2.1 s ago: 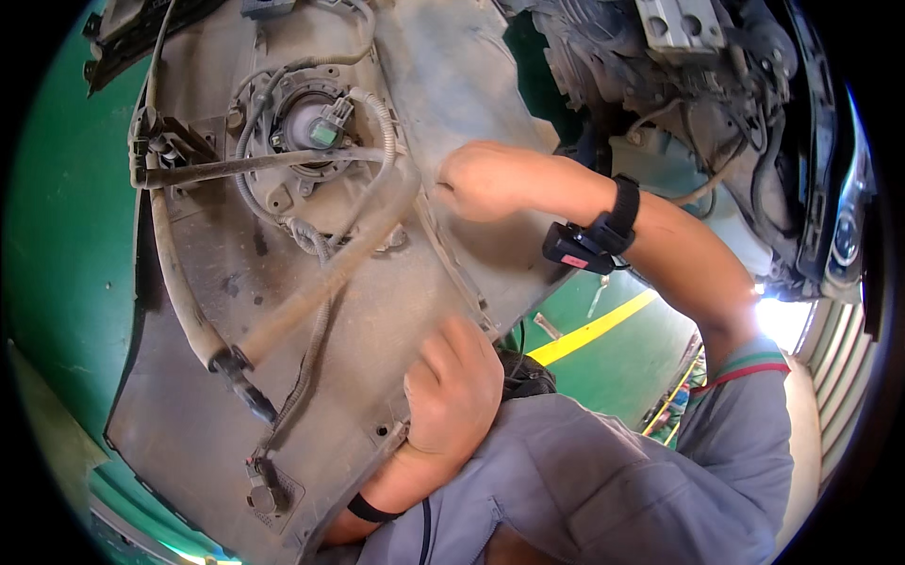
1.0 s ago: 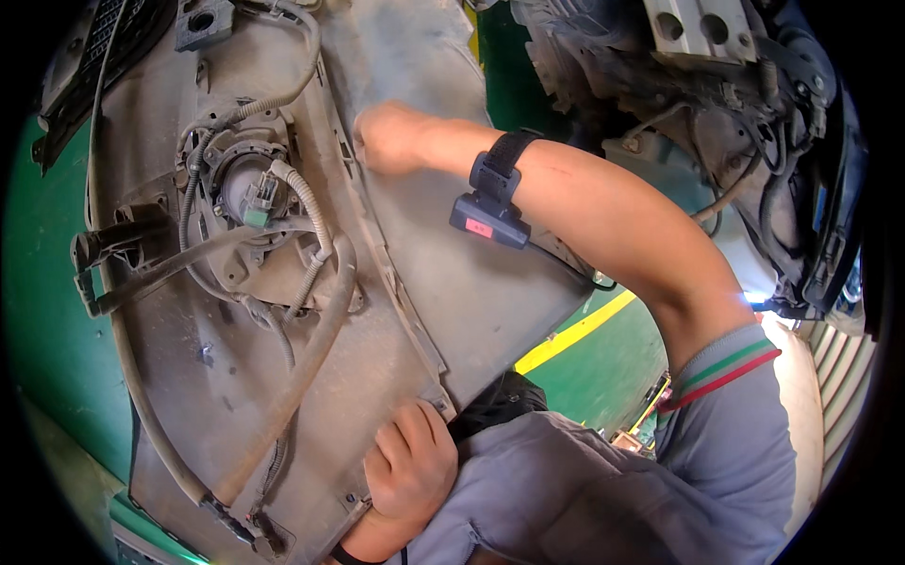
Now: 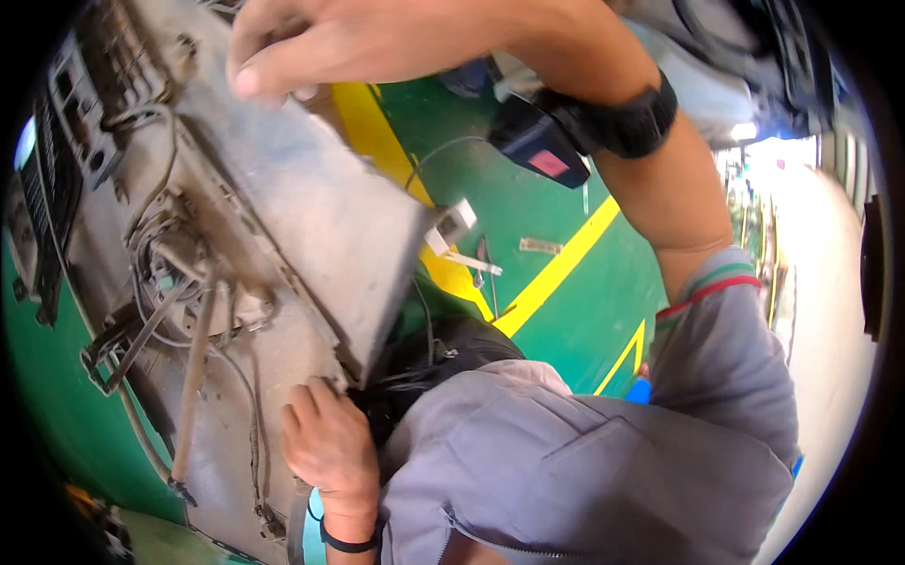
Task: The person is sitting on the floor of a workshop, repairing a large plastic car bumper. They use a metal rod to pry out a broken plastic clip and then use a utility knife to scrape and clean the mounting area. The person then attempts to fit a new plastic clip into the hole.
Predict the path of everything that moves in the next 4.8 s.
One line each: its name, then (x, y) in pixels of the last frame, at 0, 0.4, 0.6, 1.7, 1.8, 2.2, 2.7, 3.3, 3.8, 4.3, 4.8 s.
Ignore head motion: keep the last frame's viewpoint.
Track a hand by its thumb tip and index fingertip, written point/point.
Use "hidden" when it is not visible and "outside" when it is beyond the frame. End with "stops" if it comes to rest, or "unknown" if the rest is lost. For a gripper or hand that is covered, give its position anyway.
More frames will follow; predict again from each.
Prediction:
large dusty plastic car bumper: (212, 282) (236, 265) (232, 272) (199, 274) (202, 270) (210, 269) (217, 269) (218, 273) (216, 275) stops
flat metal forked pry tool: (472, 263) (472, 263) (462, 260) (461, 118) (357, 108) (242, 172) (259, 176) (246, 179) (241, 182) (286, 158) (262, 170)
left hand: (328, 396)/(323, 398) (304, 380)/(290, 381) (300, 380)/(285, 386) (345, 395)/(345, 400) (346, 395)/(346, 400) (350, 394)/(348, 398) (347, 392)/(344, 397) (344, 395)/(343, 396) (344, 395)/(342, 397) (342, 388)/(347, 396) (348, 391)/(343, 387)
right hand: (264, 94)/(282, 91) (491, 241)/(491, 241) (469, 271)/(472, 257) (463, 123)/(457, 124) (353, 126)/(375, 117) (248, 176)/(267, 157) (260, 183)/(287, 163) (242, 187)/(266, 160) (239, 190)/(262, 164) (266, 186)/(274, 172) (223, 178)/(227, 171)

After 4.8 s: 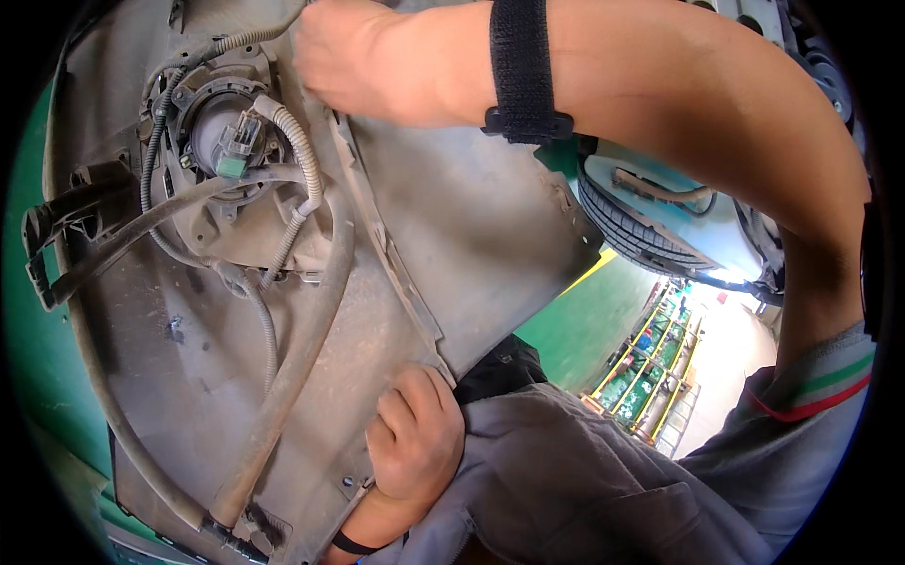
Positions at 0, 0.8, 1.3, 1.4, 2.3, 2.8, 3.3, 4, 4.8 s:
large dusty plastic car bumper: (276, 186) (279, 190) (280, 188) (284, 191) (293, 178) (293, 184) (283, 185) stops
flat metal forked pry tool: (393, 91) (342, 83) (348, 83) (351, 86) hidden hidden (357, 70) (363, 87) (380, 101)
left hand: (411, 386)/(403, 380) (407, 384)/(396, 377) (408, 381)/(403, 380) (410, 380)/(406, 382) (415, 372)/(415, 384) stops
right hand: (355, 70)/(358, 64) (344, 60)/(340, 50) (382, 58)/(379, 60) (379, 61)/(381, 61) (345, 61)/(346, 54) (348, 57)/(355, 54) (361, 60)/(371, 53) (399, 77)/(404, 78) (388, 116)/(407, 111)

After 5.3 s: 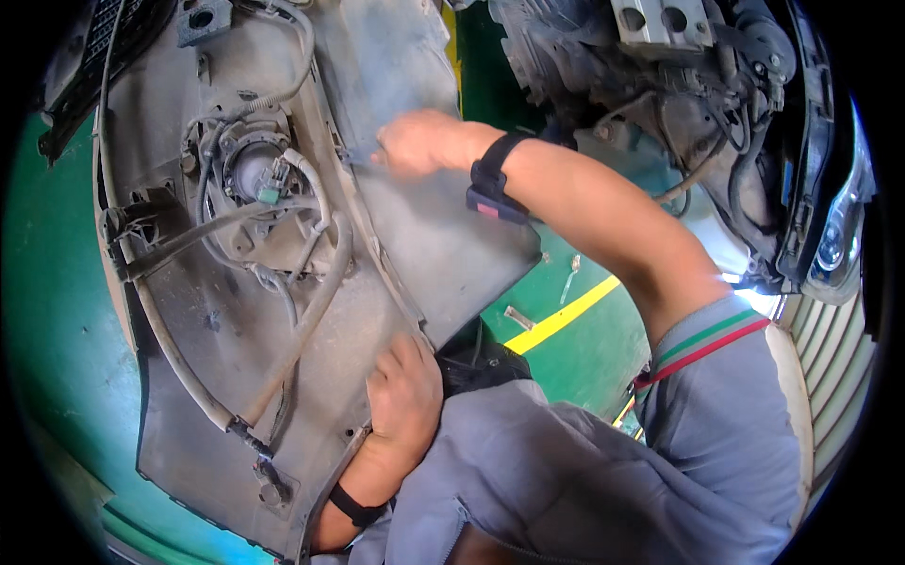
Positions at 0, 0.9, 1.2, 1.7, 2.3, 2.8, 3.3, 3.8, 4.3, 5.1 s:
flat metal forked pry tool: (382, 155) (374, 148) (399, 163) (366, 156) (357, 152) (364, 154) (390, 162) (523, 200) (489, 253) (454, 304)
right hand: (381, 153)/(394, 151) (400, 159)/(396, 157) (393, 167)/(398, 176) (389, 167)/(395, 169) (385, 154)/(386, 157) (386, 165)/(394, 168) (382, 167)/(401, 172) (541, 253)/(547, 240) (491, 260)/(494, 256) (440, 317)/(459, 308)

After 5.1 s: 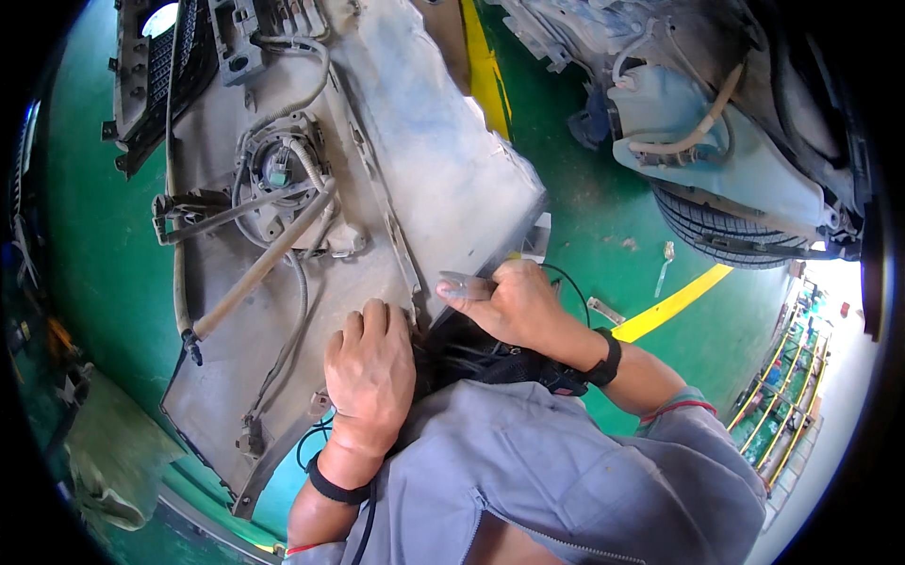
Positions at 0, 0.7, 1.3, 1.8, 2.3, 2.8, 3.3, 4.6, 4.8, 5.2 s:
flat metal forked pry tool: (477, 288) (461, 257) (527, 193) (505, 189) stops
left hand: (394, 334)/(392, 332) (401, 302)/(385, 313) (374, 328)/(361, 336) (388, 342)/(369, 340) (392, 362)/(373, 350) (396, 353)/(365, 351) (395, 350)/(367, 345) (380, 302)/(365, 324) (375, 312)/(368, 323) (381, 299)/(377, 297)
right hand: (448, 296)/(481, 291) (438, 289)/(453, 299) (515, 193)/(516, 208) (450, 158)/(452, 156) (449, 185)/(453, 183) (462, 198)/(463, 195) (477, 192)/(477, 190) (410, 324)/(417, 325) (414, 321)/(419, 320) (418, 306)/(418, 303)

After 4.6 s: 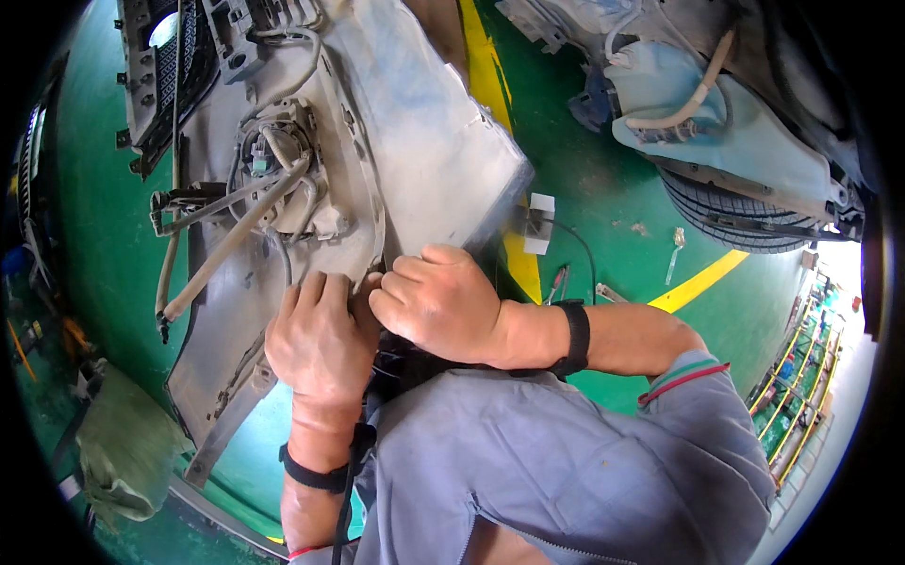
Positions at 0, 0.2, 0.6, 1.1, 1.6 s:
left hand: (360, 282)/(344, 304) (357, 292)/(350, 304) (365, 281)/(362, 279) (350, 249)/(349, 240) (335, 249)/(310, 230)
right hand: (389, 304)/(396, 305) (395, 302)/(399, 301) (401, 287)/(401, 284) (409, 275)/(402, 274) (388, 302)/(386, 301)

